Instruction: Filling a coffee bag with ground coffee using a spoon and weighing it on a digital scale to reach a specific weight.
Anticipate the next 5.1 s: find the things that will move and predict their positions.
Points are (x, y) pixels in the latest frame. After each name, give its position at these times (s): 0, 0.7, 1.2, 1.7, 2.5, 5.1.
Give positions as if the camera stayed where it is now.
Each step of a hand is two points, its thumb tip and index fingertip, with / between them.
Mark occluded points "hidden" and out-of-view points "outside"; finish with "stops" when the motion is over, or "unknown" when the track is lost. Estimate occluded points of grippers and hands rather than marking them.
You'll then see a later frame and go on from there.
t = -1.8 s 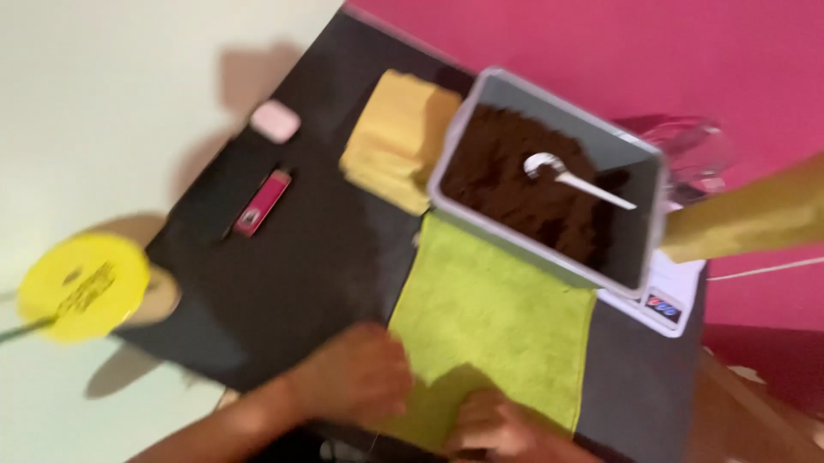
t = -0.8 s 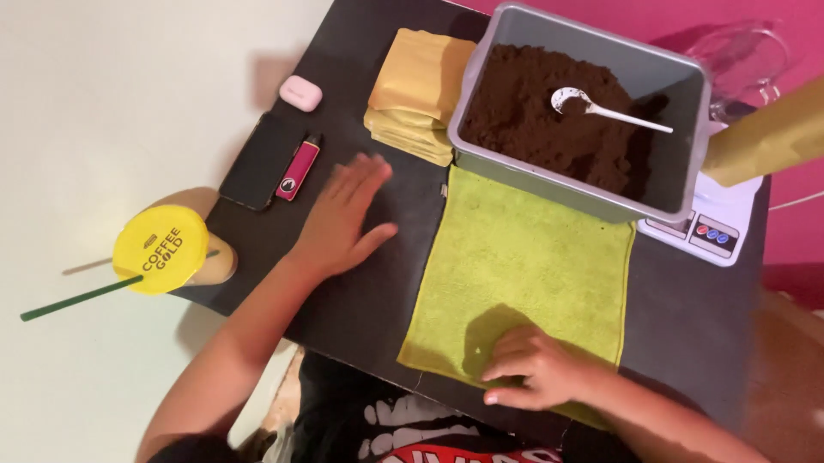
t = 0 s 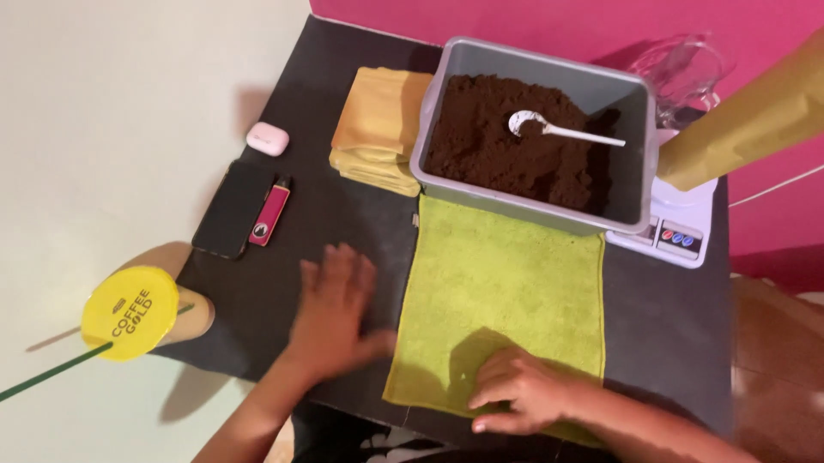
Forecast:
left hand: (390, 350)/(382, 278) (365, 384)/(379, 356) (348, 340)/(327, 281) (352, 317)/(319, 273) (316, 316)/(292, 284) (398, 376)/(387, 363)
right hand: (470, 426)/(476, 420) (464, 430)/(467, 418) (466, 426)/(470, 417) (464, 424)/(468, 414) (460, 427)/(468, 420) outside

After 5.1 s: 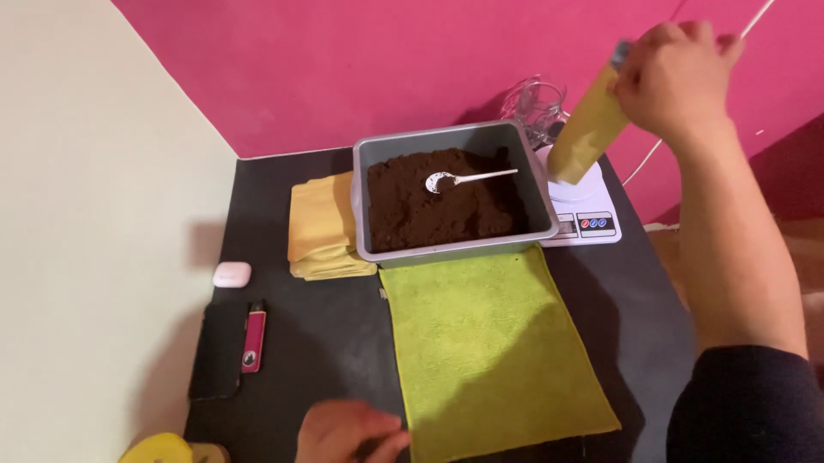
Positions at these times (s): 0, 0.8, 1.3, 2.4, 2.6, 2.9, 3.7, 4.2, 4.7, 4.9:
open yellow coffee pouch: (590, 118) (318, 286) (335, 268) (355, 270) (362, 269) (369, 270) (378, 270) (360, 272) (349, 302) (380, 360)
white plastic spoon: (466, 179) (466, 179) (461, 171) (467, 189) (464, 177) (433, 187) (394, 217) (403, 180) (504, 170) (485, 208)
left hand: (410, 430)/(396, 422) (345, 306)/(289, 289) (311, 296)/(279, 280) (328, 313)/(300, 284) (335, 315)/(307, 285) (344, 318)/(314, 285) (362, 317)/(333, 284) (371, 318)/(335, 288) (388, 346)/(358, 298) (387, 338)/(372, 308)
right hand: (623, 76)/(633, 77) (403, 149)/(395, 118) (491, 160)/(476, 162) (487, 175)/(476, 177) (480, 162)/(470, 168) (444, 172)/(435, 176) (421, 202)/(401, 208) (442, 168)/(439, 171) (538, 176)/(531, 166) (507, 203)/(499, 185)

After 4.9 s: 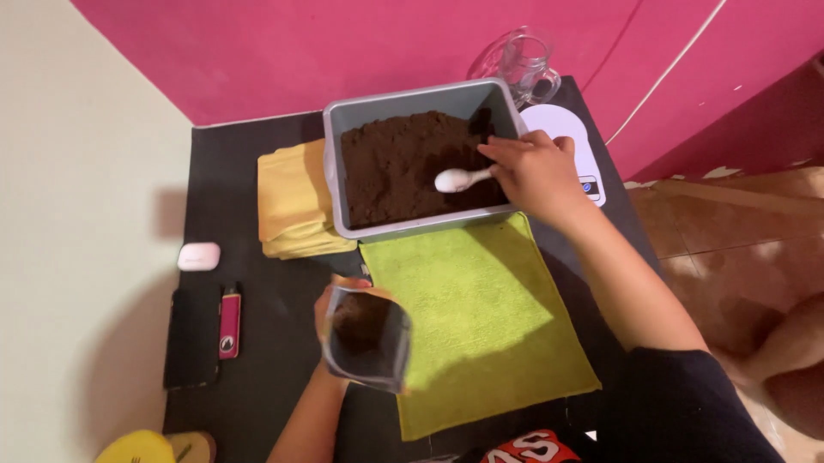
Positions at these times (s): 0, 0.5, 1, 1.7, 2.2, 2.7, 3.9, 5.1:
open yellow coffee pouch: (366, 334) (402, 294) (616, 98) (584, 87) (584, 87) (584, 87) hidden (659, 123)
left hand: (373, 315)/(355, 285) (420, 348)/(337, 290) (425, 343)/(404, 280) (411, 318)/(406, 280) stops
right hand: (495, 173)/(486, 153) (442, 335)/(438, 351) (653, 62)/(657, 56) (645, 209)/(659, 205) (616, 211)/(607, 205) (625, 170)/(622, 162) unknown

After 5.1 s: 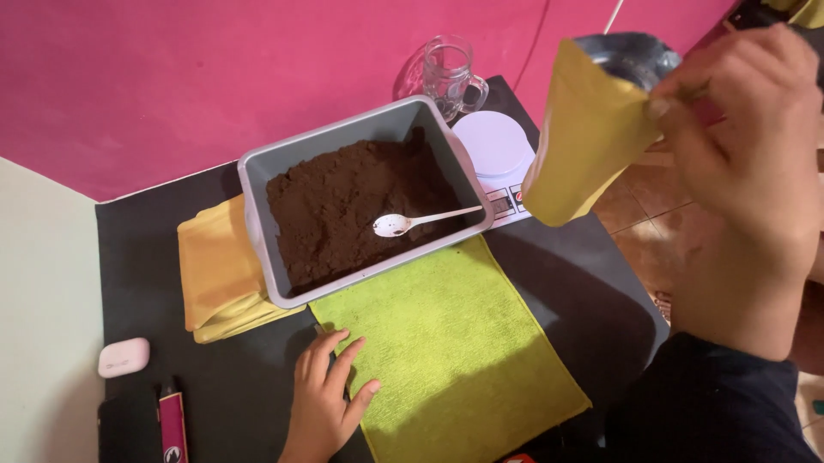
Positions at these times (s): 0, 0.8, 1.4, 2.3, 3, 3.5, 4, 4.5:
open yellow coffee pouch: (592, 129) (497, 416) (497, 416) (587, 316) (524, 82) (529, 75) (529, 75) (516, 91)
right hand: (663, 103)/(665, 103) (595, 333)/(562, 305) (556, 217)/(537, 195) (676, 279)/(654, 280) (571, 43)/(573, 32) (596, 131)/(603, 155) (641, 92)/(632, 105) (541, 20)/(530, 22)

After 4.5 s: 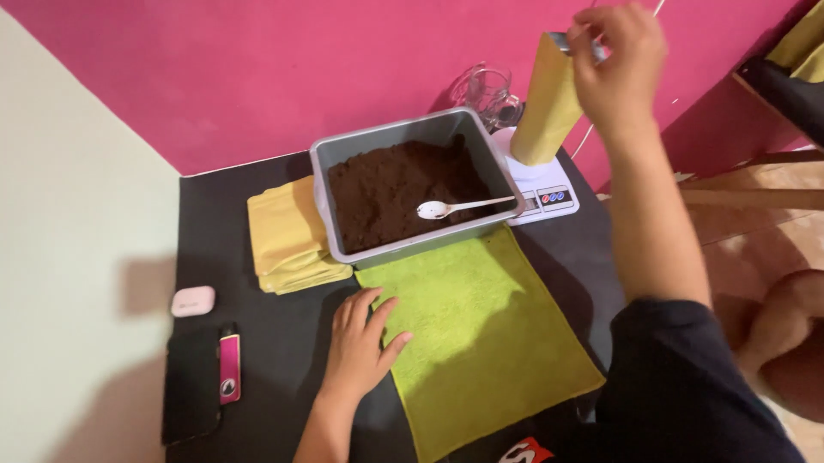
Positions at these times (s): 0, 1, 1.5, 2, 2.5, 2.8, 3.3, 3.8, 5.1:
open yellow coffee pouch: (551, 100) (558, 99) (558, 102) (595, 101) (401, 296) (453, 297) (458, 301) (413, 279) (478, 302)
white plastic spoon: (460, 206) (603, 37) hidden hidden hidden (468, 266) (460, 231) (452, 201) (424, 183)
left hand: (409, 333)/(396, 300) (419, 339)/(408, 304) (417, 337)/(404, 304) (422, 340)/(404, 301) (416, 353)/(374, 293) (421, 349)/(394, 303) (417, 346)/(400, 300) (402, 335)/(360, 291) (457, 399)/(420, 315)
right hand: (579, 38)/(570, 39) (640, 3)/(643, 16) (581, 73)/(605, 72) (646, 54)/(648, 59) (424, 293)/(417, 287) (498, 262)/(465, 266) (492, 289)/(490, 301) (452, 190)/(444, 186) (520, 286)/(518, 281)

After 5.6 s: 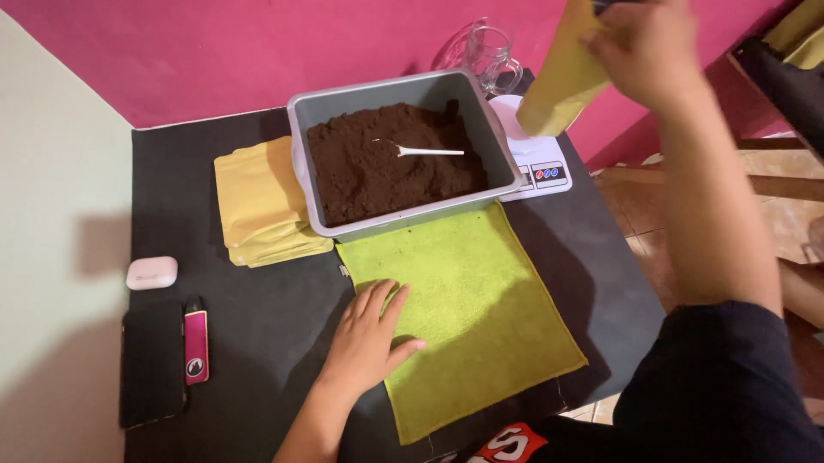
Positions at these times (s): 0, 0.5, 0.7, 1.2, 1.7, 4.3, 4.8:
white plastic spoon: (416, 150) (416, 150) (416, 150) (416, 150) (409, 151) hidden (456, 44)

